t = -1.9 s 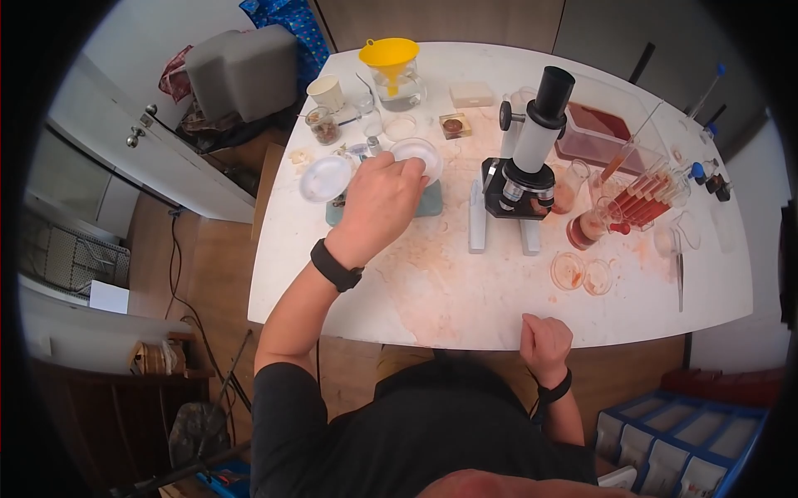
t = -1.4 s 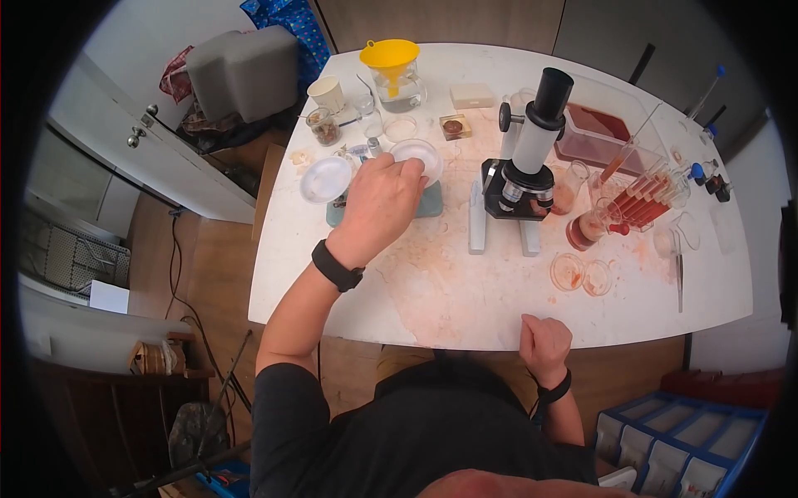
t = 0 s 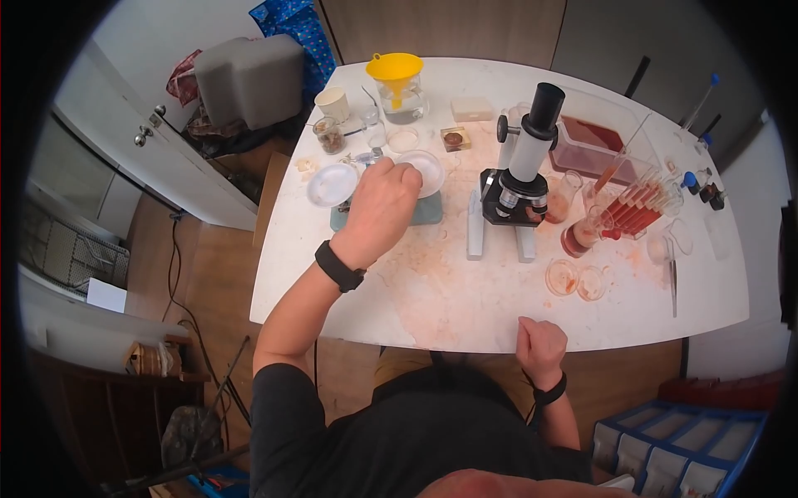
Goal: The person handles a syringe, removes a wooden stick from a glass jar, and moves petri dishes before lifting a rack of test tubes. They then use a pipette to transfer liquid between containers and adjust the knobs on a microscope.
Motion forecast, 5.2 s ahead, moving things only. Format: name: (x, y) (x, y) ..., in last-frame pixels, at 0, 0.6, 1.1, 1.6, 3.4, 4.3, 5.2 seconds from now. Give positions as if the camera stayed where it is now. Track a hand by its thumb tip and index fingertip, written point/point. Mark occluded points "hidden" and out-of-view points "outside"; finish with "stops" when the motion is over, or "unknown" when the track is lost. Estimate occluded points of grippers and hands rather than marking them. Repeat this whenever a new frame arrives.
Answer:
clean clear petri dish: (410, 172) (318, 172) (334, 182) (336, 181) (336, 181) (336, 182) (330, 186)
left hand: (406, 193)/(409, 187) (308, 190)/(308, 184) (323, 199)/(324, 191) (326, 198)/(327, 192) (328, 201)/(331, 194) (327, 204)/(328, 189) (336, 200)/(320, 161)

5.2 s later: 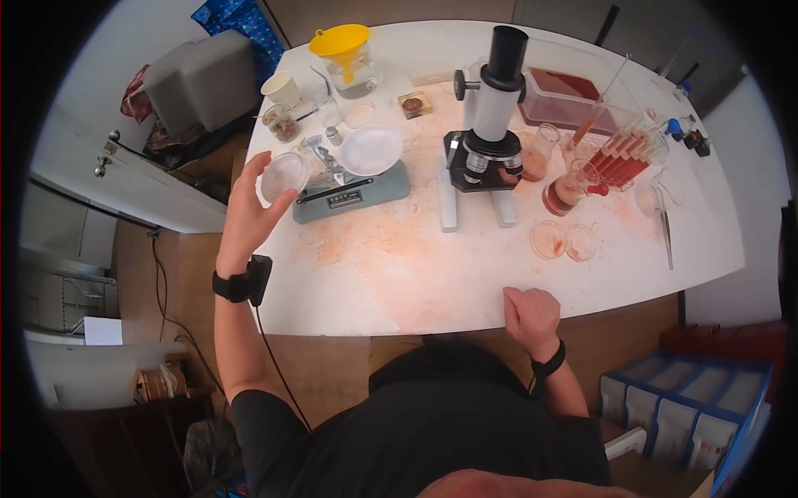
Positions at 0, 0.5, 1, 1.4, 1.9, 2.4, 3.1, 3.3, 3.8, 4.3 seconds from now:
clean clear petri dish: (283, 178) (281, 181) (281, 182) (280, 179) (280, 178) (279, 177) (308, 221) (410, 265) (477, 302) (500, 294)
left hand: (291, 192)/(268, 154) (290, 190)/(267, 151) (289, 191)/(269, 154) (287, 191)/(267, 153) (289, 191)/(265, 151) (286, 190)/(262, 150) (320, 255)/(277, 181) (411, 301)/(409, 228) (474, 329)/(495, 278) (467, 329)/(468, 294)
right hand: (508, 295)/(508, 291) (509, 295)/(508, 291) (508, 297)/(509, 291) (510, 295)/(509, 292) (509, 296)/(509, 291) (509, 296)/(509, 292) (509, 297)/(510, 292) (507, 299)/(511, 292) (500, 328)/(499, 321) (526, 327)/(522, 316)

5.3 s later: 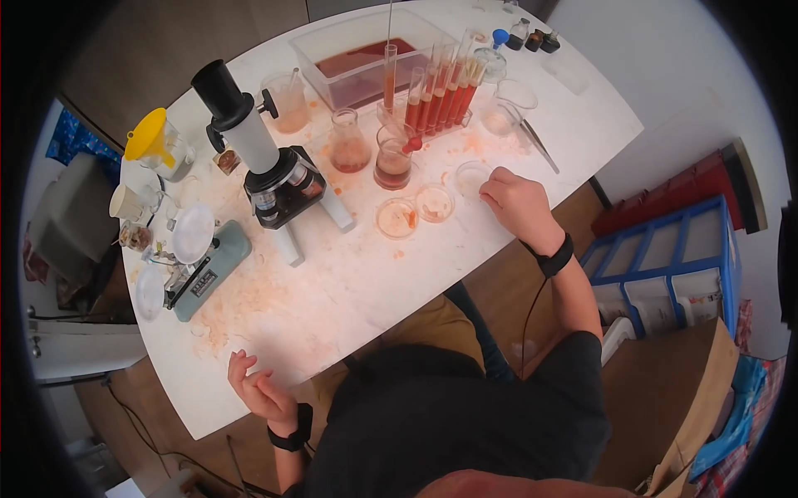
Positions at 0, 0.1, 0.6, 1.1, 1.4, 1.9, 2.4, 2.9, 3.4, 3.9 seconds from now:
empty glass beaker: (509, 106) (509, 106) (509, 106) (509, 106) (509, 106) (509, 102) (534, 63) (534, 73) (528, 87) (535, 84)
left hand: (257, 375)/(266, 373) (259, 374)/(266, 371) (261, 369)/(247, 357) (259, 364)/(242, 353) (259, 363)/(243, 351) (259, 362)/(243, 352) (260, 359)/(246, 349) stops
right hand: (487, 196)/(489, 195) (485, 196)/(488, 196) (483, 188)/(486, 188) (496, 151)/(496, 149) (515, 131)/(517, 123) (505, 113)/(513, 63) (523, 60)/(543, 34) (525, 73)/(550, 48) (521, 88)/(541, 61) (486, 107)/(478, 76)

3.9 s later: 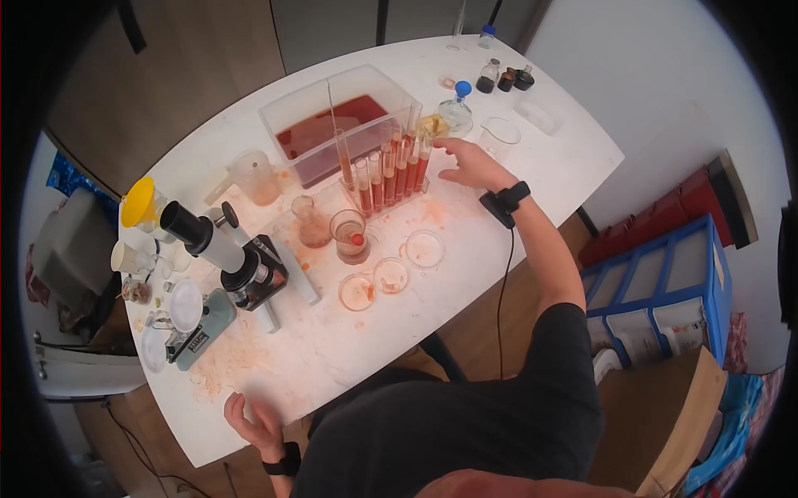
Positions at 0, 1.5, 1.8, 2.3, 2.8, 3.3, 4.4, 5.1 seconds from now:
rack of test tubes with red liquid: (387, 178) (409, 173) (424, 175) (447, 185) (452, 188) (449, 189) (447, 189) (456, 145)
right hand: (443, 173)/(436, 139) (437, 198)/(430, 159) (451, 203)/(446, 169) (472, 216)/(473, 180) (474, 221)/(478, 186) (472, 221)/(474, 176) (467, 224)/(467, 176) (471, 190)/(479, 141)

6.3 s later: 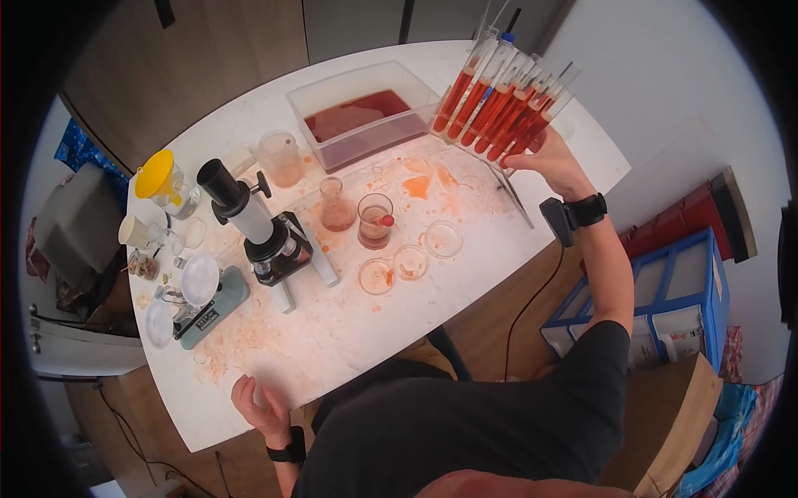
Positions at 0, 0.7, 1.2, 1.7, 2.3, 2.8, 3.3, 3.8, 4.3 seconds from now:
rack of test tubes with red liquid: (494, 115) (466, 127) (422, 165) (413, 174) (419, 173) stops
right hand: (507, 163)/(510, 113) (485, 175)/(486, 123) (448, 196)/(442, 145) (444, 202)/(430, 147) (445, 196)/(432, 151) (479, 194)/(479, 154) (478, 235)/(475, 205) (454, 248)/(447, 216) (441, 256)/(431, 222)

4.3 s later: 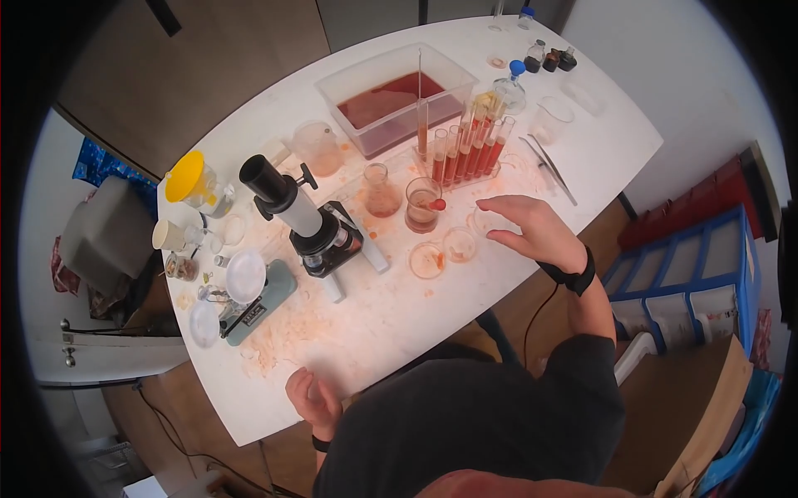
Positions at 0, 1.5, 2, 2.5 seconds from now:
right hand: (493, 237)/(482, 204) (315, 141)/(306, 144) (326, 111)/(306, 120) (327, 107)/(307, 114)

